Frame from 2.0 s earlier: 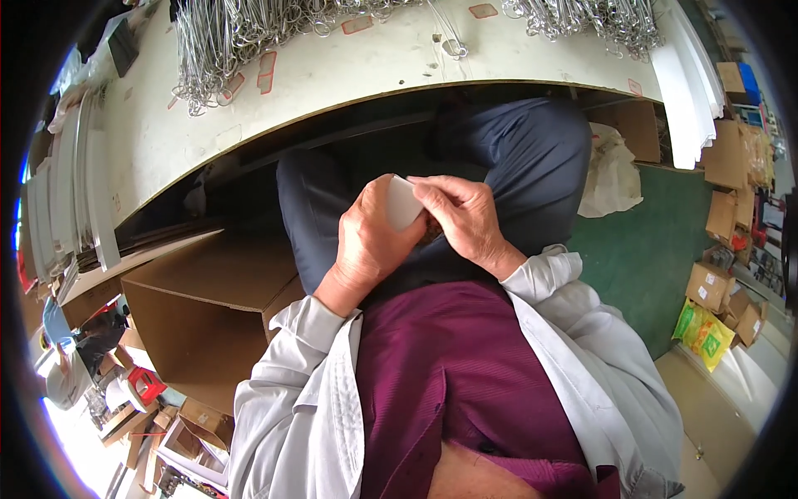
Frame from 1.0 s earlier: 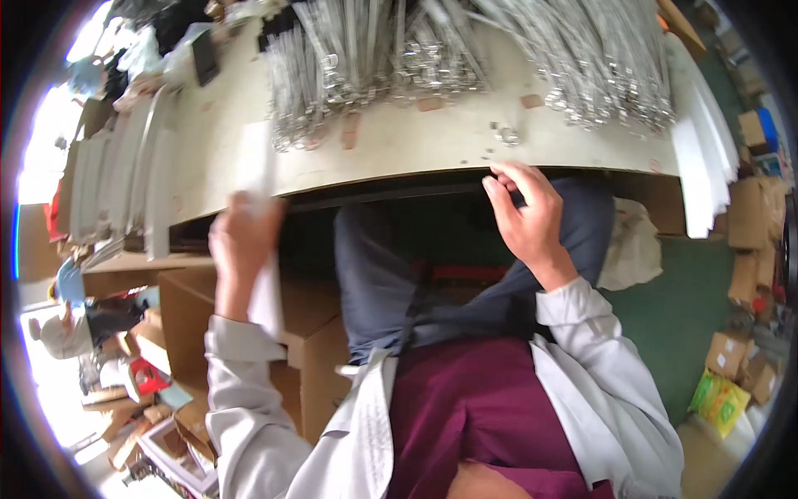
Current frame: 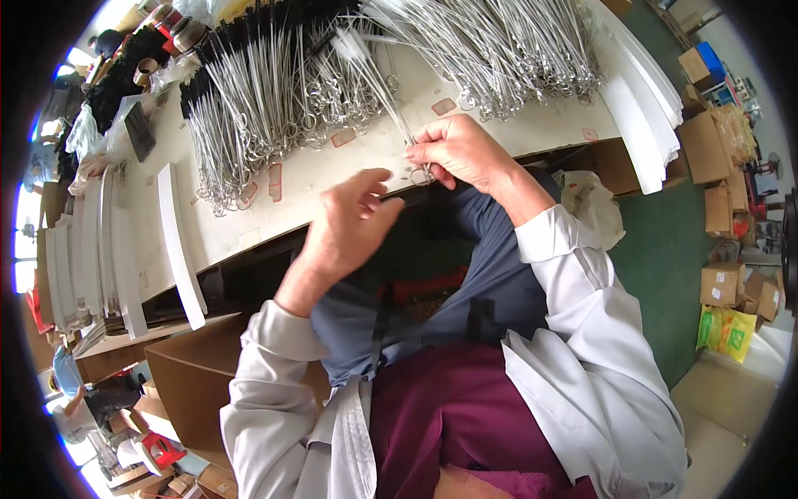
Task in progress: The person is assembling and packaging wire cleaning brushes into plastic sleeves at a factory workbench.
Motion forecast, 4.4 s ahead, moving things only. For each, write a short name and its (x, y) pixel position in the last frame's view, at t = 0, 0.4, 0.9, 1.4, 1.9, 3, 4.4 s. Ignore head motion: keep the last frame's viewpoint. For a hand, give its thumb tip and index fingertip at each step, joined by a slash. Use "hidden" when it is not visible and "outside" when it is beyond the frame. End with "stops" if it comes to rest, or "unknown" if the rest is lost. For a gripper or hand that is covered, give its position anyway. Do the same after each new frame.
bunch of white-bristled wire brushes: (387, 100) (387, 108) (390, 98) (433, 119) (462, 90) (392, 115) (253, 88)
left hand: (393, 203)/(384, 178) (420, 210)/(417, 206) (328, 104)/(325, 86) (311, 78)/(303, 60) (354, 127)/(346, 109) (253, 120)/(251, 114) (207, 153)/(214, 137)
right hand: (405, 151)/(413, 164) (397, 159)/(396, 166) (395, 138)/(394, 152) (465, 196)/(454, 202) (464, 163)/(452, 153) (408, 173)/(405, 184) (259, 107)/(251, 125)

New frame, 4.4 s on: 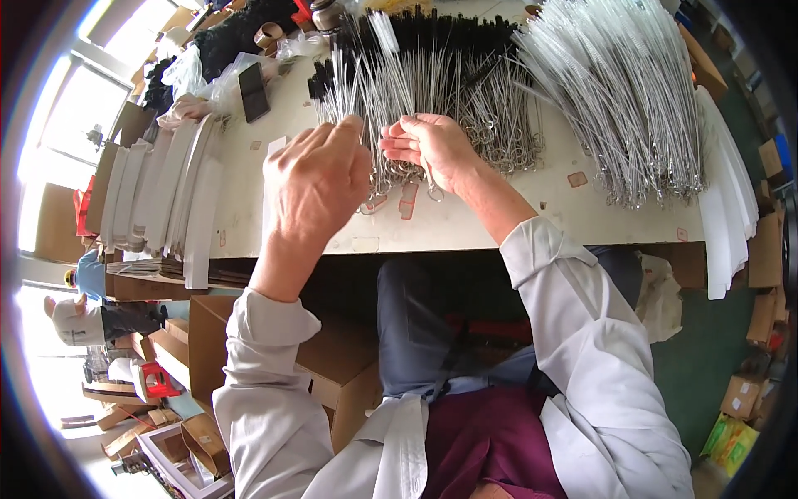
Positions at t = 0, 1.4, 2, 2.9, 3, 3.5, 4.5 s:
bunch of white-bristled wire brushes: (404, 95) (388, 94) (403, 106) (426, 193) (432, 223) (446, 229) (439, 253)
bunch of black-bristled wire brushes: (342, 100) (360, 133) (268, 97) (443, 259) (442, 262) (446, 263) (449, 274)
left hand: (357, 147)/(368, 134) (390, 182)/(384, 182) (194, 116)/(213, 108) (364, 177)/(362, 194) (364, 186)/(362, 199) (376, 207)/(388, 201) (370, 203)/(383, 188)
right hand: (406, 115)/(393, 130) (404, 124)/(397, 144) (404, 122)/(396, 139) (466, 245)/(447, 266) (469, 267)/(453, 284) (486, 285)/(477, 298) (485, 300)/(468, 302)

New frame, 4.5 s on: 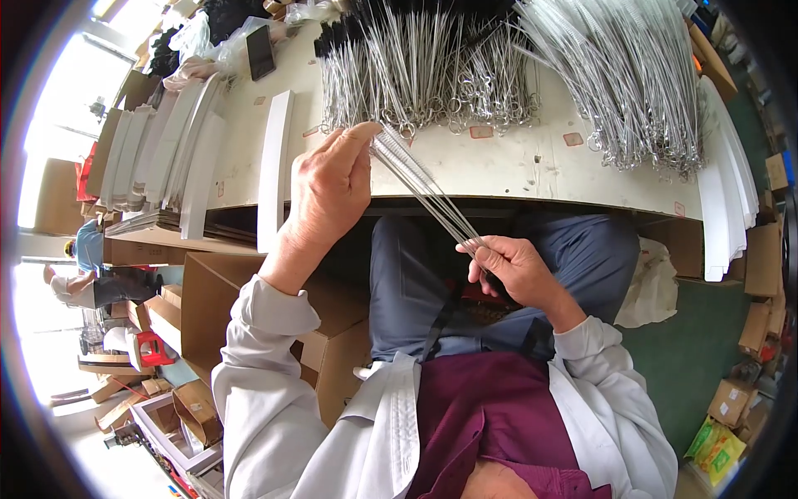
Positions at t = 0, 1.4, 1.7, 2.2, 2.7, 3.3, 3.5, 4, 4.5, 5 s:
long white cardboard sleeve box: (273, 170) (273, 170) (273, 170) (273, 170) (273, 170) (236, 163) (245, 185) (273, 201) (285, 205) (299, 205)
bunch of white-bristled wire brushes: (430, 196) (423, 200) (443, 207) (446, 213) (460, 196) (437, 217) (417, 230) (423, 241) (429, 242) (437, 256)
left hand: (363, 141)/(377, 126) (353, 130)/(371, 103) (393, 184)/(418, 160) (442, 200)/(447, 200) (355, 204)/(339, 191) (276, 195)/(285, 186) (300, 183)/(309, 169) (319, 175)/(332, 169) (324, 181)/(337, 178) (346, 187)/(358, 183)
right hand: (476, 250)/(459, 253) (438, 254)/(442, 249) (465, 250)/(476, 257) (483, 247)/(477, 259) (487, 227)/(478, 208) (470, 247)/(451, 214) (469, 260)/(438, 226) (466, 277)/(448, 244) (473, 274)/(456, 247) (471, 275)/(453, 258)

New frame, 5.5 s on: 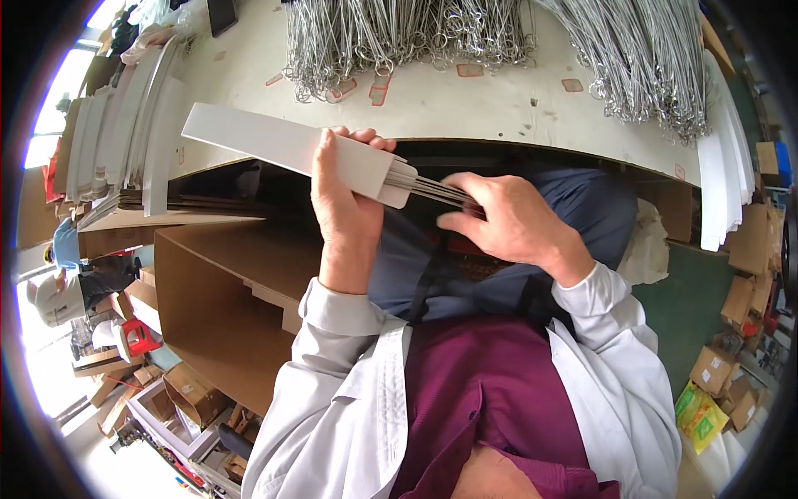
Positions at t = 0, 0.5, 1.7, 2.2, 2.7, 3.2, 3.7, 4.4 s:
long white cardboard sleeve box: (297, 148) (343, 156) (436, 227) (444, 230) (448, 234) (454, 235) stops
bunch of white-bristled wire brushes: (436, 191) hidden (481, 193) (472, 196) (481, 205) (481, 204) (474, 206) (480, 217)
left hand: (326, 134)/(347, 133) (384, 144)/(417, 141) (459, 242)/(435, 196) (458, 246)/(436, 198) (457, 248)/(441, 202) (453, 248)/(441, 204) (461, 251)/(444, 208) (464, 253)/(446, 214)
right hand: (446, 219)/(455, 190) (436, 171)/(458, 177) (492, 190)/(490, 168) (486, 206)/(484, 186) (497, 200)/(500, 197) (482, 214)/(489, 213) (481, 214)/(486, 203) (477, 227)/(476, 217)

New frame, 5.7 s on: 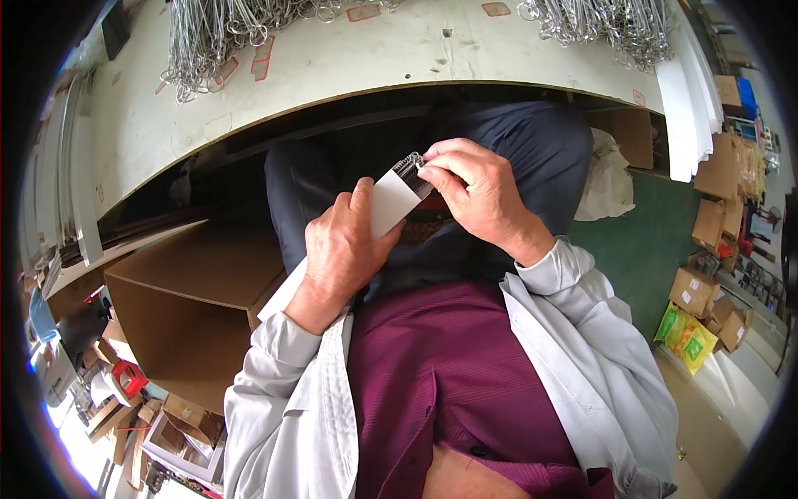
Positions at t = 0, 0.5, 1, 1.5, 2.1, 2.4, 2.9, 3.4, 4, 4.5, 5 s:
long white cardboard sleeve box: (382, 211) (385, 213) (389, 212) (395, 213) (395, 215) (399, 213) (400, 215) (388, 209) (218, 229) hidden hidden
left hand: (394, 223)/(368, 180) (397, 227)/(371, 183) (401, 228)/(378, 174) (412, 227)/(396, 172) (413, 224)/(385, 181) (415, 225)/(386, 184) (412, 229)/(389, 189) (401, 219)/(377, 182) (239, 244)/(228, 232) (98, 178)/(91, 183) (112, 158)/(98, 145)
right hand: (425, 168)/(433, 163) (412, 180)/(420, 172) (427, 194)/(410, 188) (414, 192)/(412, 177) (400, 198)/(401, 192) (409, 193)/(412, 196) (410, 191)/(415, 201) (393, 215)/(386, 180) (408, 103)/(399, 85) (417, 69)/(413, 64) (419, 86)/(424, 80)

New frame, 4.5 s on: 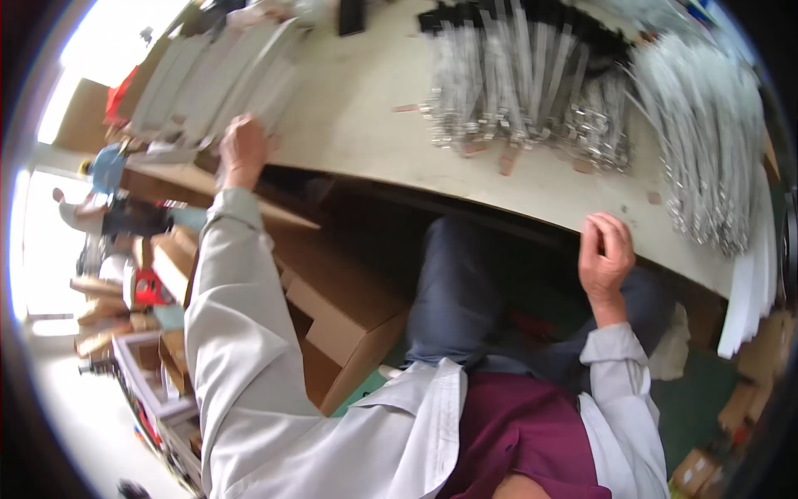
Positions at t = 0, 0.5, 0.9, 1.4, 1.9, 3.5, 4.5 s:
long white cardboard sleeve box: (264, 106) (586, 167) stops
long white cardboard sleeve box: hidden hidden (737, 265) (737, 265) (739, 269) (536, 197) (526, 208)
left hand: (262, 131)/(252, 130) (299, 128)/(293, 106) (472, 204)/(483, 182) (533, 215)/(549, 196) (531, 211)/(546, 193) (579, 243)/(617, 197) (549, 233)/(575, 196)
right hand: (589, 220)/(589, 216) (593, 237)/(598, 234) (718, 308)/(741, 303) (718, 309)/(739, 304) (727, 316)/(742, 310) (609, 260)/(622, 228) (624, 233)/(603, 235)

